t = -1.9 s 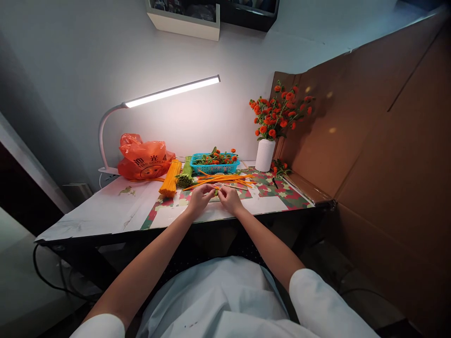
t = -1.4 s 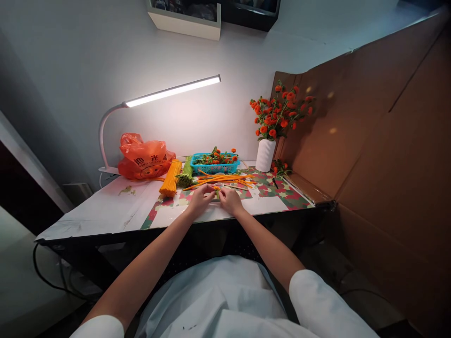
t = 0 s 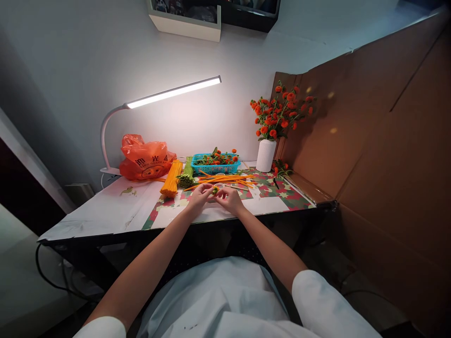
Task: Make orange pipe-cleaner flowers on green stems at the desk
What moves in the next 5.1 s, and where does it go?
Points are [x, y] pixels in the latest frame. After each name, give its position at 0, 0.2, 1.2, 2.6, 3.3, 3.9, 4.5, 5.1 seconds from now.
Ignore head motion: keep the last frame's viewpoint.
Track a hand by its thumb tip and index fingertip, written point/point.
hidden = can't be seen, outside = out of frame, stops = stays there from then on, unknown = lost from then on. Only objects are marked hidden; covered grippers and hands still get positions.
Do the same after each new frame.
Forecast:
orange pipe-cleaner flower with green stem: [215, 192] [215, 192] [216, 196] [215, 196] [222, 196] [224, 197] [214, 196] [214, 197]
left hand: [215, 188]/[213, 188] [215, 191]/[215, 186] [217, 196]/[220, 194] [211, 188]/[211, 193] [219, 197]/[217, 202] [218, 196]/[216, 200] [216, 196]/[215, 198] [206, 194]/[209, 193]
right hand: [214, 197]/[218, 198] [216, 195]/[218, 196] [219, 196]/[217, 198] [220, 191]/[221, 194] [224, 192]/[216, 192] [226, 201]/[222, 197] [217, 197]/[217, 201] [219, 192]/[219, 197]

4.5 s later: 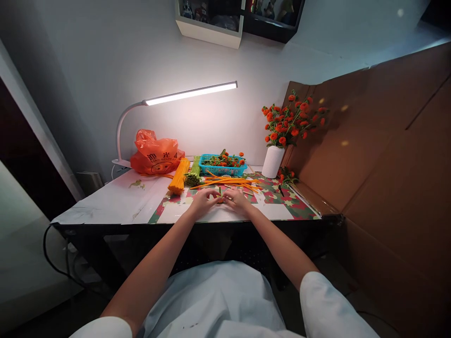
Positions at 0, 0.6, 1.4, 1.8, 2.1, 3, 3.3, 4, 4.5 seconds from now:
left hand: [222, 197]/[220, 199] [212, 195]/[214, 193] [219, 196]/[218, 198] [220, 196]/[218, 199] [220, 195]/[215, 196] [222, 195]/[219, 198] [224, 194]/[219, 190] [219, 185]/[220, 192] [224, 192]/[220, 190]
right hand: [222, 198]/[222, 202] [225, 193]/[224, 198] [220, 196]/[220, 199] [222, 195]/[221, 197] [222, 195]/[221, 198] [221, 194]/[221, 198] [223, 189]/[223, 194] stops

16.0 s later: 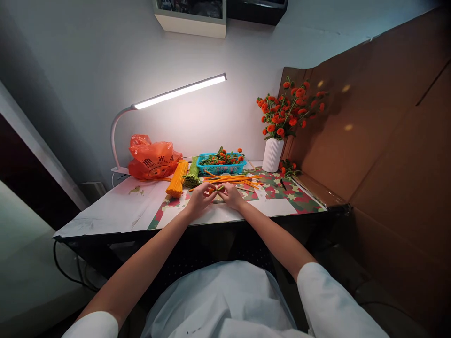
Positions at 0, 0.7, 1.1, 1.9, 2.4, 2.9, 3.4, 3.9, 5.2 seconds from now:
orange pipe-cleaner flower with green stem: [214, 191] [217, 194] [217, 195] [214, 196] [214, 198] [215, 198] [215, 199] [214, 203] [217, 194]
left hand: [220, 194]/[217, 190] [216, 196]/[214, 195] [219, 194]/[214, 195] [218, 194]/[213, 197] [218, 195]/[214, 198] [217, 196]/[216, 196] [217, 198]/[216, 199] [216, 201]/[216, 201] [218, 193]/[215, 195]

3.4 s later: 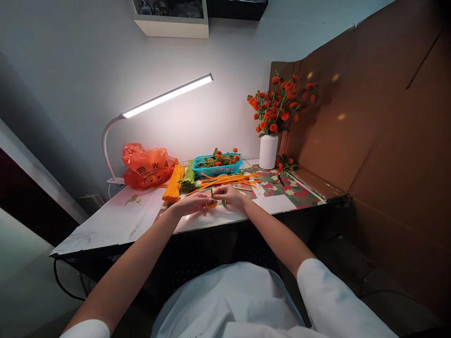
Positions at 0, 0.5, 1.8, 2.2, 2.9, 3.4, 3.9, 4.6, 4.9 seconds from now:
right hand: [212, 199]/[211, 199] [213, 203]/[213, 203] [211, 189]/[210, 191] [214, 193]/[209, 193] [212, 191]/[211, 194] [211, 197]/[210, 196] [217, 195]/[212, 200] [209, 195]/[213, 197] [213, 192]/[213, 194]

